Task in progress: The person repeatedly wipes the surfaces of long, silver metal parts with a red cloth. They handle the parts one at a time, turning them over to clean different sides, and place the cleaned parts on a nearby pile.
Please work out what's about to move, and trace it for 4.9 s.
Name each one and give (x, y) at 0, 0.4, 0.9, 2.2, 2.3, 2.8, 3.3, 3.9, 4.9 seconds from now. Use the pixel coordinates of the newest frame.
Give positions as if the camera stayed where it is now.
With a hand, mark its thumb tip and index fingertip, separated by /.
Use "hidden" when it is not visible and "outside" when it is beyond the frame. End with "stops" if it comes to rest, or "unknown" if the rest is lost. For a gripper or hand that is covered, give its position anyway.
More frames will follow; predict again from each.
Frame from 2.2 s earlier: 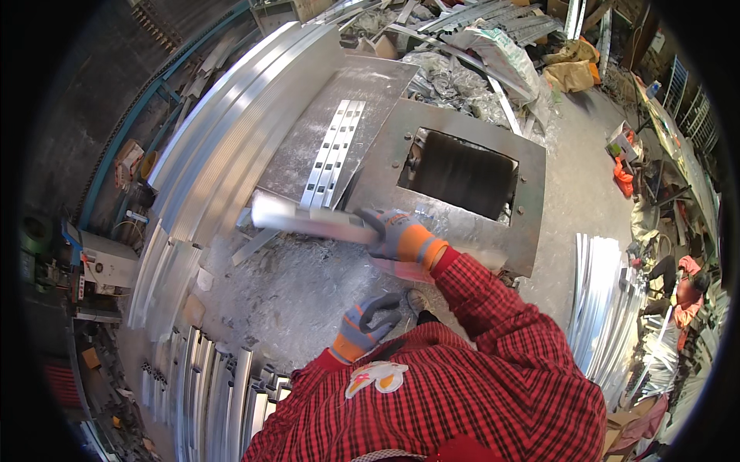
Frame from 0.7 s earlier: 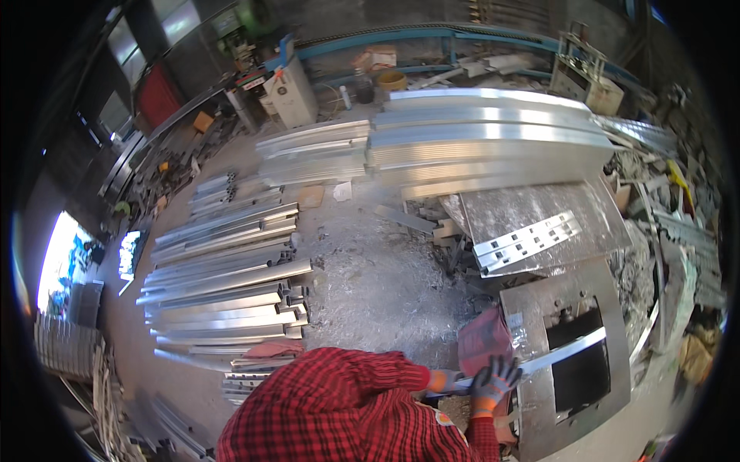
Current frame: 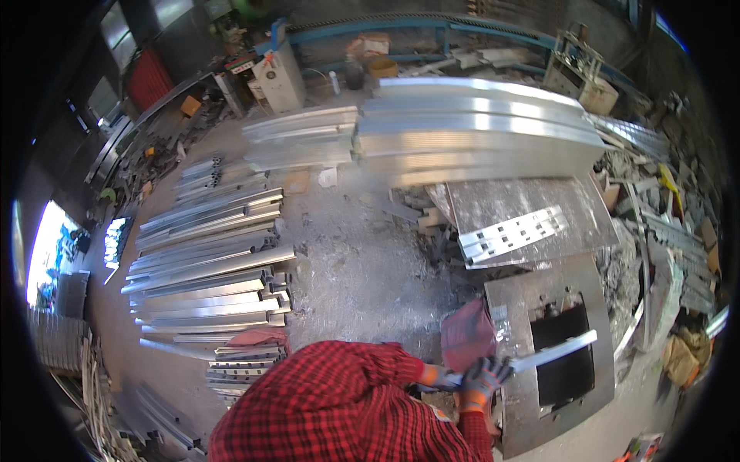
silver metal tube with square holes: (516, 365) (526, 351) (557, 343) (516, 355) (497, 362) (569, 327) (524, 344) (526, 342) (460, 283)
left hand: (460, 386)/(452, 377) (445, 384)/(449, 360) (492, 377)/(500, 350) (437, 388)/(439, 365) (409, 392)/(412, 371) (514, 364)/(509, 339) (445, 379)/(444, 354) (471, 362)/(472, 348) (381, 341)/(386, 339)
right hand: (473, 367)/(482, 361) (477, 358)/(484, 354) (519, 333)/(522, 335) (456, 370)/(455, 361) (427, 375)/(428, 366) (535, 346)/(543, 327) (477, 358)/(481, 343) (499, 349)/(513, 328) (426, 327)/(454, 316)

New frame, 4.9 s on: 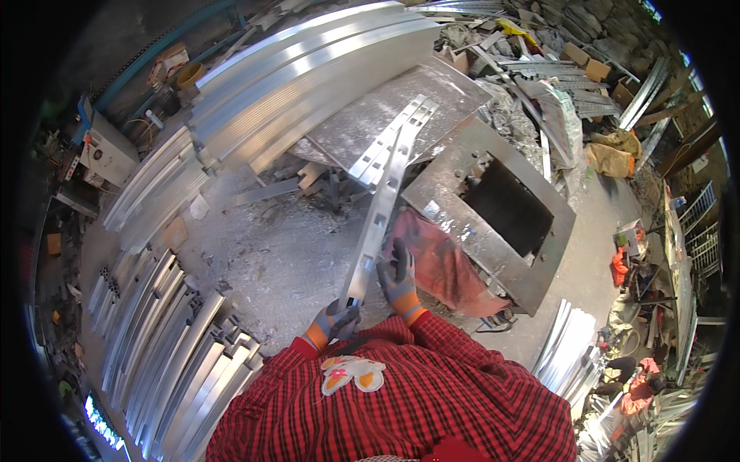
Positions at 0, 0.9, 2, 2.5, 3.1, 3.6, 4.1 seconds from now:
silver metal tube with square holes: (380, 210) (401, 146) (403, 147) (401, 138) (231, 169) (228, 371) (248, 425)
small bunch of silver tubes with square holes: (386, 143) (386, 143) (394, 143) (391, 138) (230, 178) (237, 376) (259, 427)
left hand: (354, 309)/(356, 304) (320, 206)/(322, 209) (379, 163)/(364, 171) (395, 140)/(384, 160) (249, 198)/(238, 204) (223, 370)/(239, 358) (249, 420)/(252, 407)
right hand: (380, 267)/(397, 241) (384, 159)/(393, 165) (402, 158)/(383, 171) (393, 145)/(390, 150) (254, 175)/(254, 184) (219, 358)/(248, 371) (245, 417)/(256, 414)

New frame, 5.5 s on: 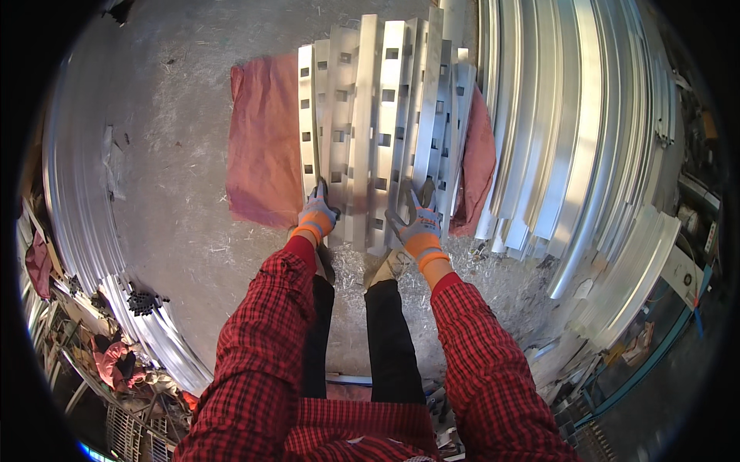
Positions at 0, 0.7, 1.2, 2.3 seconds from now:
large stack of silver tubes with square holes: (382, 133) (382, 133) (382, 133) (352, 178)
red cloth sheet: (347, 148) (347, 148) (353, 152) (342, 186)
left hand: (340, 210)/(317, 177) (275, 145)/(246, 140) (265, 129)/(253, 126) (290, 188)/(282, 186)
right hand: (388, 216)/(410, 189) (494, 183)/(511, 180) (491, 167)/(498, 167) (432, 189)/(444, 184)

